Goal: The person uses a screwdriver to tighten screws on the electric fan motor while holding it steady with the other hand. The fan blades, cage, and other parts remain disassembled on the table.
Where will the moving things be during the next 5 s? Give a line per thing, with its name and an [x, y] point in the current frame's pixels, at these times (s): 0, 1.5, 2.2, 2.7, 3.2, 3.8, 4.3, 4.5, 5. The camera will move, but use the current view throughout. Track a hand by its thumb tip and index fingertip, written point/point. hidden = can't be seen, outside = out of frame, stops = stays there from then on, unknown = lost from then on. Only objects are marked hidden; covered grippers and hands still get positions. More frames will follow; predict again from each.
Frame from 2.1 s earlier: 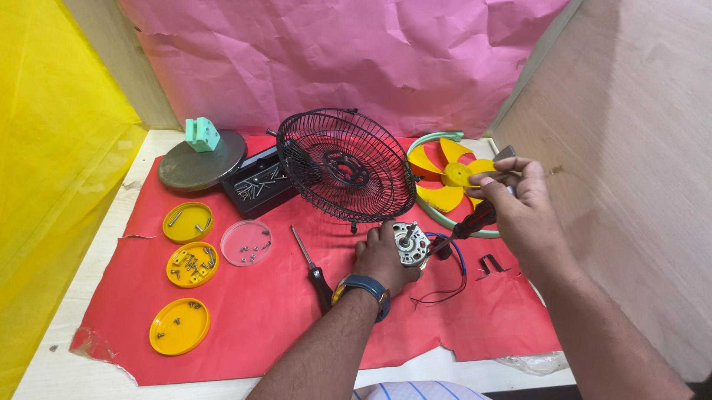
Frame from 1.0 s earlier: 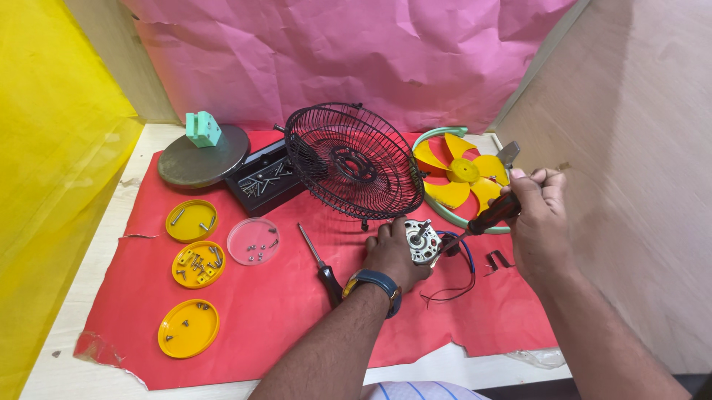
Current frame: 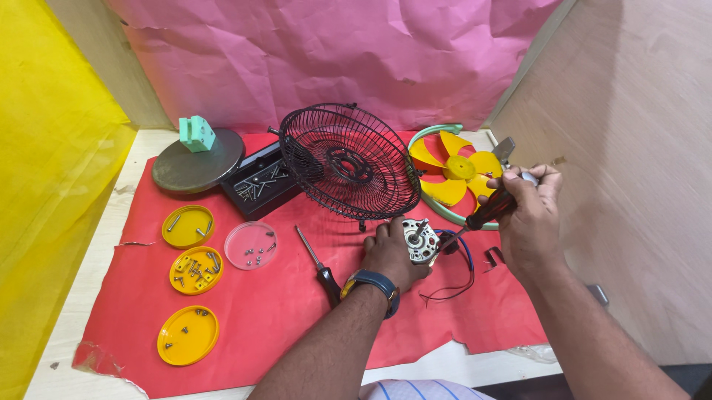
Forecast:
black-handled screwdriver with silver end cap: [484, 214] [481, 217] [468, 212] [463, 209] [468, 217] [470, 209] [467, 209] [467, 209] [489, 221]
right hand: [512, 174]/[530, 170] [498, 180]/[526, 184] [487, 179]/[488, 167] [477, 184]/[478, 166] [478, 181]/[497, 173] [508, 178]/[503, 160] [480, 179]/[487, 167] [493, 177]/[494, 166] [513, 177]/[539, 184]

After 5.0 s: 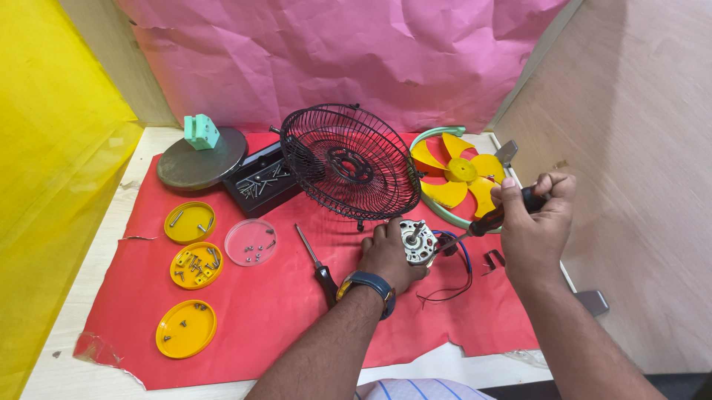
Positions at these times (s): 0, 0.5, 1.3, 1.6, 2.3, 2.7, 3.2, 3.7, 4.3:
black-handled screwdriver with silver end cap: [486, 223] [475, 215] [466, 222] [463, 215] stops
right hand: [511, 180]/[537, 187] [490, 186]/[513, 180] [476, 187]/[503, 181] [484, 182]/[492, 172] [477, 188]/[498, 176] [481, 190]/[500, 179] [489, 182]/[497, 163] [482, 184]/[500, 173] [483, 187]/[505, 182]

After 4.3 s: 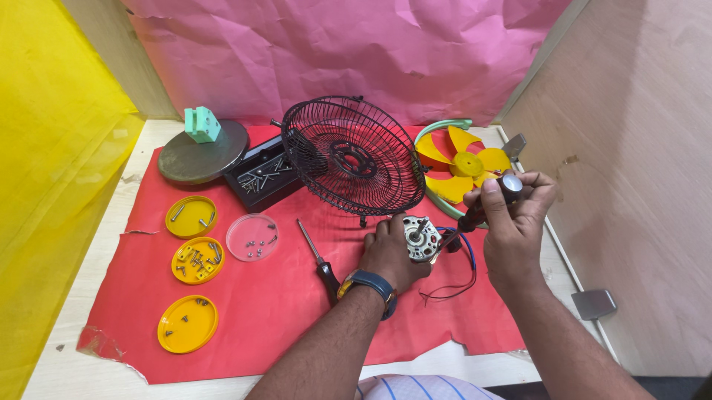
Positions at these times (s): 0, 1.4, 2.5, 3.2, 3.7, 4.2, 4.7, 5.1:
black-handled screwdriver with silver end cap: [474, 217] [469, 208] [478, 226] [480, 219] [477, 220] [473, 217] [461, 213] [460, 211]
right hand: [490, 186]/[514, 181] [485, 182]/[488, 160] [487, 194]/[512, 178] [491, 188]/[515, 184] [490, 186]/[500, 185] [499, 182]/[516, 185] [477, 182]/[485, 172] [480, 180]/[485, 167]

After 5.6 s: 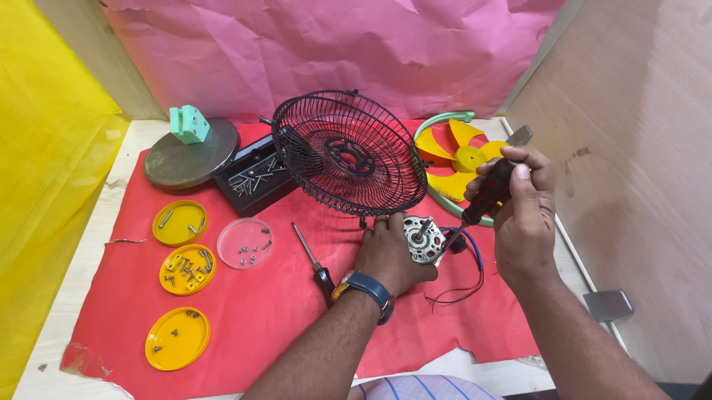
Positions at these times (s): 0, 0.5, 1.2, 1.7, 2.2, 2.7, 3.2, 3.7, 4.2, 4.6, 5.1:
black-handled screwdriver with silver end cap: [477, 207] [466, 206] [472, 209] [473, 222] [486, 219] [479, 216] [474, 217] [470, 208] [479, 214] [474, 208] [473, 208]
right hand: [518, 170]/[509, 153] [477, 175]/[480, 147] [486, 172]/[492, 154] [483, 176]/[493, 170] [512, 176]/[518, 175] [512, 181]/[515, 168] [487, 177]/[499, 172] [495, 175]/[493, 158] [493, 172]/[500, 166] [511, 171]/[503, 156] [501, 172]/[497, 157]

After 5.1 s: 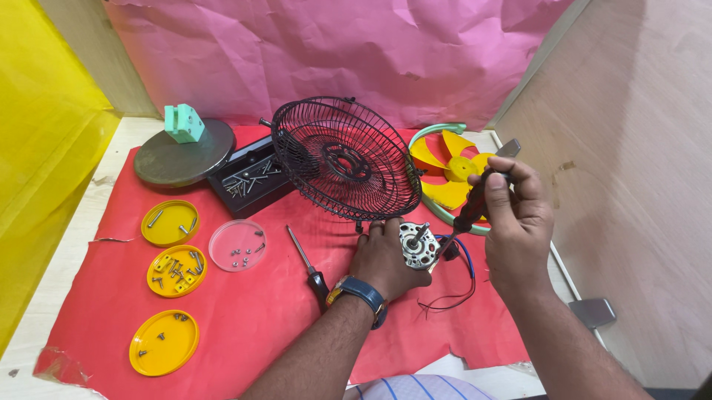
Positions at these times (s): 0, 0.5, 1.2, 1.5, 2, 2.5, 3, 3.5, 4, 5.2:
black-handled screwdriver with silver end cap: [469, 214] [468, 212] [469, 218] [458, 218] [466, 217] [510, 210] [468, 243] [459, 255] stops
right hand: [497, 180]/[493, 165] [499, 181]/[501, 169] [493, 182]/[486, 169] [497, 184]/[484, 171] [487, 186]/[496, 169] [568, 169]/[573, 156] [447, 255]/[451, 244] [445, 263]/[442, 262] [437, 267]/[443, 254] [437, 264]/[445, 255]

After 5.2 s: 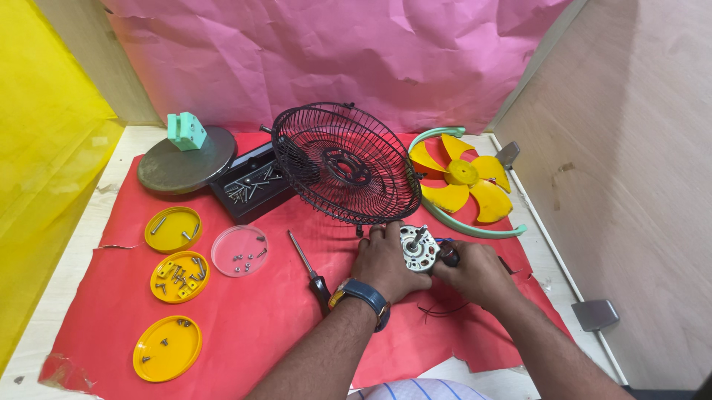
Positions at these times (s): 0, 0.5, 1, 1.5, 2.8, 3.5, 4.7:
black-handled screwdriver with silver end cap: [455, 260] [477, 295] [499, 266] [498, 227] [499, 223] [491, 223] [479, 226]
right hand: [437, 268]/[445, 259] [438, 268]/[447, 260] [476, 221]/[480, 225] [517, 198]/[518, 188] [527, 193]/[531, 180] [510, 197]/[515, 182] [511, 184]/[514, 176]

